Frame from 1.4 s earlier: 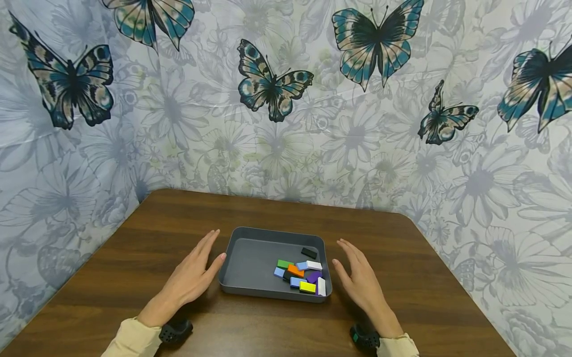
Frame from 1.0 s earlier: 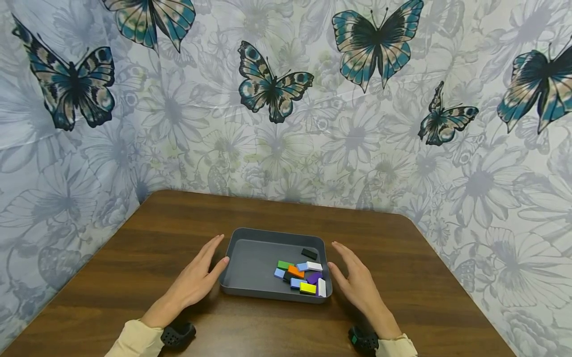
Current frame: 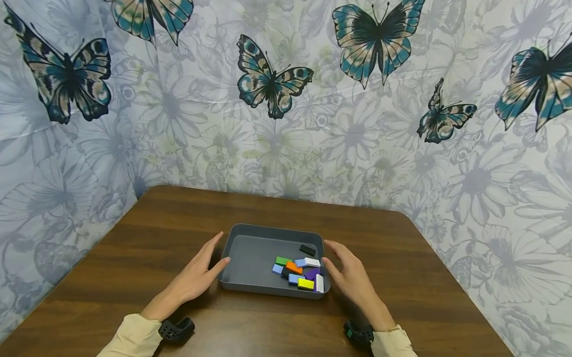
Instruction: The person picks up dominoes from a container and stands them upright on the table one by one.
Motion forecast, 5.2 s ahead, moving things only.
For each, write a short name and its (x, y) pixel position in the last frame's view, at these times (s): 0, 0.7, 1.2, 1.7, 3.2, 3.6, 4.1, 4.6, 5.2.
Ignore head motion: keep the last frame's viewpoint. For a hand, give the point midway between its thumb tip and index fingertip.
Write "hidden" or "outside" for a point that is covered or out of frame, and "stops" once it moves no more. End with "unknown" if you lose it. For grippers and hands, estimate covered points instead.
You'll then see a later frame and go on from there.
left hand: (224, 247) (229, 251) (229, 255) stops
right hand: (323, 254) (317, 255) (312, 255) (305, 260) (302, 265) (301, 263) (302, 261) (305, 258) (311, 253)

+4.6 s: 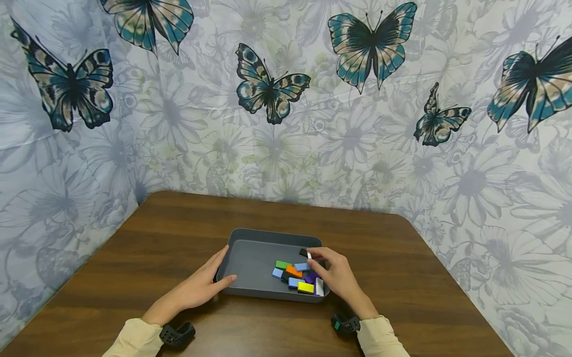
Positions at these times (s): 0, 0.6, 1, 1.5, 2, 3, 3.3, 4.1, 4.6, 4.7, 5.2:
white domino: (309, 256) (315, 252) (319, 248) (326, 245) (330, 245) (329, 249) stops
right hand: (307, 260) (312, 255) (317, 252) (323, 248) (328, 247) (328, 251) (329, 253) (328, 257) (328, 256) (328, 255) (329, 249)

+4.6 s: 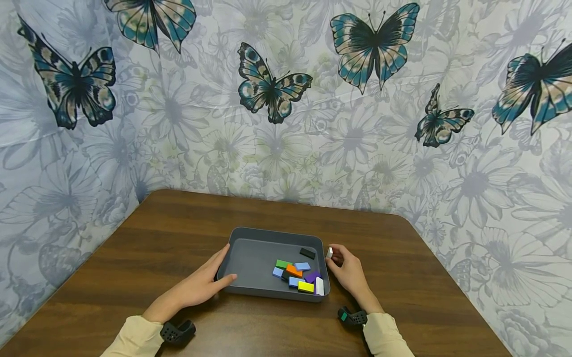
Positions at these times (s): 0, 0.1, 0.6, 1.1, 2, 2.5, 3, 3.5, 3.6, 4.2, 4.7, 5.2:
right hand: (328, 255) (328, 254) (329, 248) (320, 251) (308, 262) (304, 266) (302, 268) (302, 269) stops

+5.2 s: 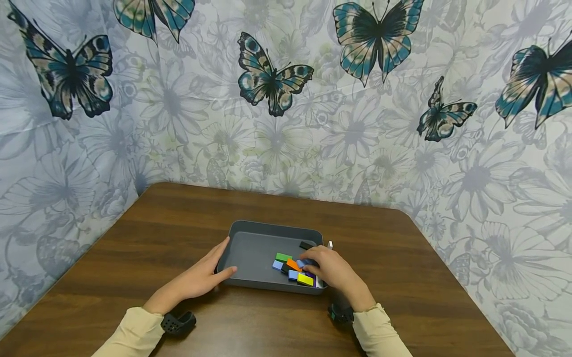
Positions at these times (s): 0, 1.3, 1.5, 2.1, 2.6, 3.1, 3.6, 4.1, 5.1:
light blue domino: (300, 263) (301, 260) (302, 259) (303, 258) (304, 256) (305, 255) (308, 252) (308, 250) (311, 248)
right hand: (301, 267) (301, 265) (302, 264) (303, 263) (303, 261) (305, 261) (306, 259) (308, 258) (310, 254)

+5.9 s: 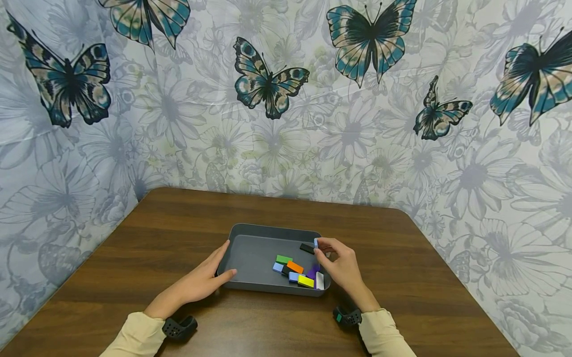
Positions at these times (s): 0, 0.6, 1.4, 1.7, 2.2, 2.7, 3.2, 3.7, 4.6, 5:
light blue domino: (316, 243) (322, 240) (329, 237) (331, 236) (335, 235) (337, 235) (338, 236) (337, 238) (337, 242) (335, 245)
right hand: (315, 250) (320, 246) (328, 242) (331, 241) (334, 240) (337, 239) (337, 238) (337, 240) (337, 245) (335, 247)

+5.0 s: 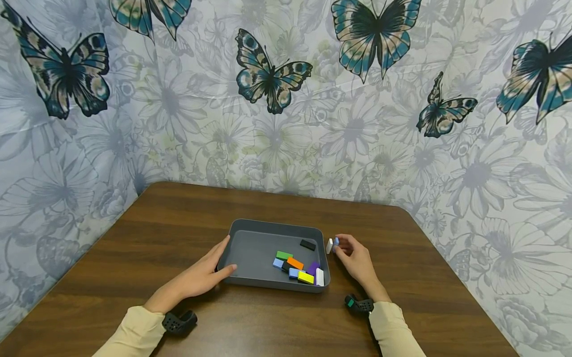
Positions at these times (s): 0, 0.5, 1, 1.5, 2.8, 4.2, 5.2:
right hand: (336, 244) (335, 247) (334, 248) (334, 248) (336, 237) (315, 254) (306, 265)

